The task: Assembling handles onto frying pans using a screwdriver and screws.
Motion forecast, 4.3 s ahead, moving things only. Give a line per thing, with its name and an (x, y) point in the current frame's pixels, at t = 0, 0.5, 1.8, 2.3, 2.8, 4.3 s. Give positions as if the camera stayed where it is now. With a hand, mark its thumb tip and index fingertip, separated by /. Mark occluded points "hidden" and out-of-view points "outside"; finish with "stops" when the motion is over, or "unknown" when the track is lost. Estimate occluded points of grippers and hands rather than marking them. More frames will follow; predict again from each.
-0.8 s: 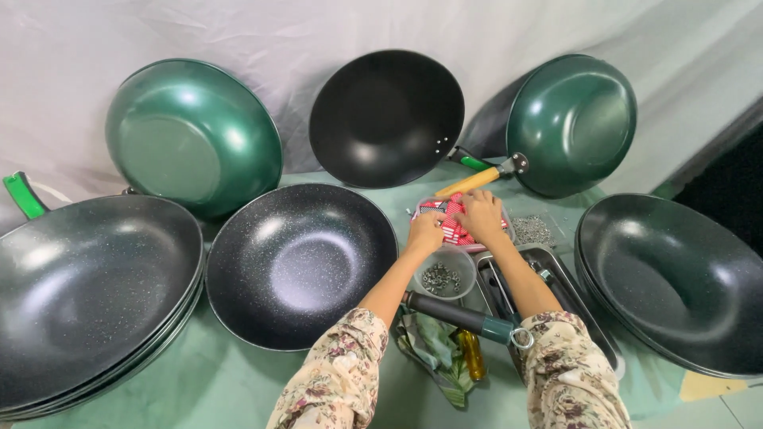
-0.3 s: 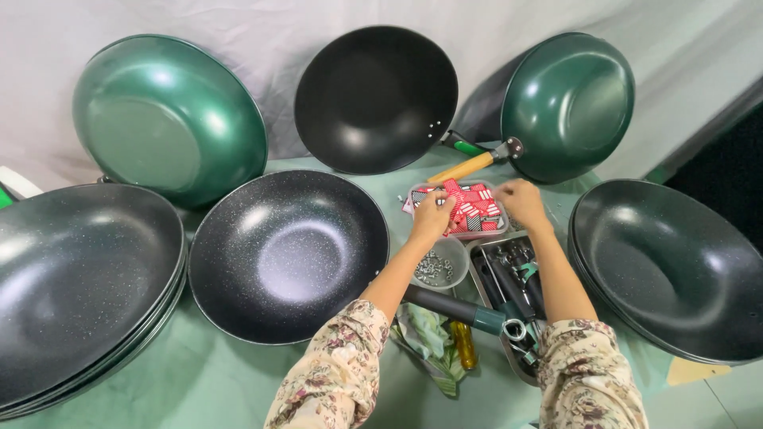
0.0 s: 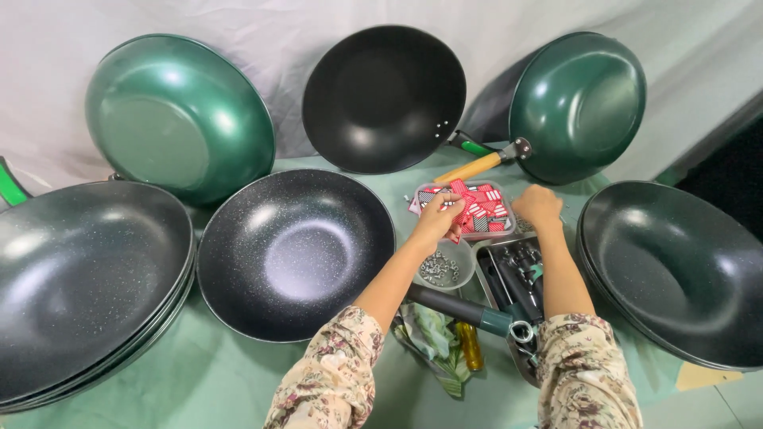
red patterned tag with white back: (454, 229) (452, 227) (455, 239) (454, 238) (455, 240) (418, 343)
small silver ball chain: hidden hidden hidden hidden (547, 196) (428, 329)
left hand: (464, 202)/(461, 199) (460, 209)/(463, 207) (454, 232)/(458, 227) (455, 231)/(456, 228) (454, 233)/(457, 230) (420, 326)/(429, 333)
right hand: (520, 205)/(524, 205) (531, 223)/(533, 222) (536, 204)/(540, 203) (532, 203)/(530, 204) (549, 186)/(544, 185) (434, 329)/(430, 317)

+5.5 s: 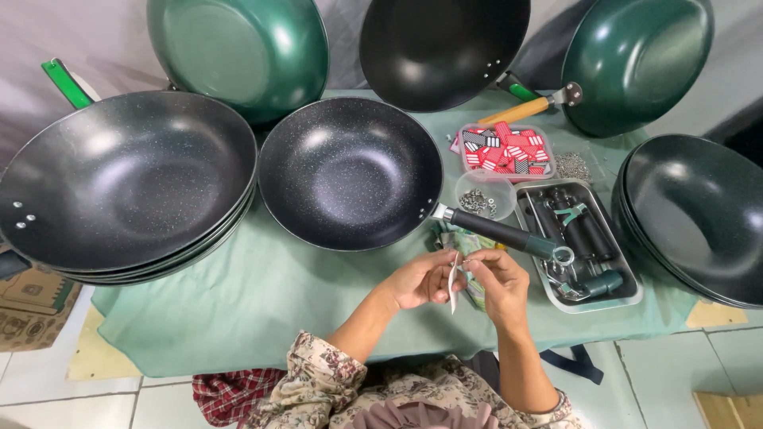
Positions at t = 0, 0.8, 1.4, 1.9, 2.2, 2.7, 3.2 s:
red patterned tag with white back: (453, 282) (449, 285) (452, 284) (453, 281) (456, 272) (468, 281) (485, 286)
small silver ball chain: (463, 265) (456, 259) (457, 259) (455, 258) (459, 259) (469, 266) (487, 276)
left hand: (454, 255)/(461, 263) (449, 256)/(455, 275) (452, 254)/(456, 275) (453, 261)/(456, 255) (453, 263)/(459, 254) (465, 266)/(465, 265) (482, 280)/(472, 284)
right hand: (468, 263)/(470, 258) (460, 262)/(459, 259) (458, 261)/(458, 260) (458, 262)/(457, 262) (465, 261)/(462, 260) (475, 264)/(473, 262) (490, 282)/(486, 279)

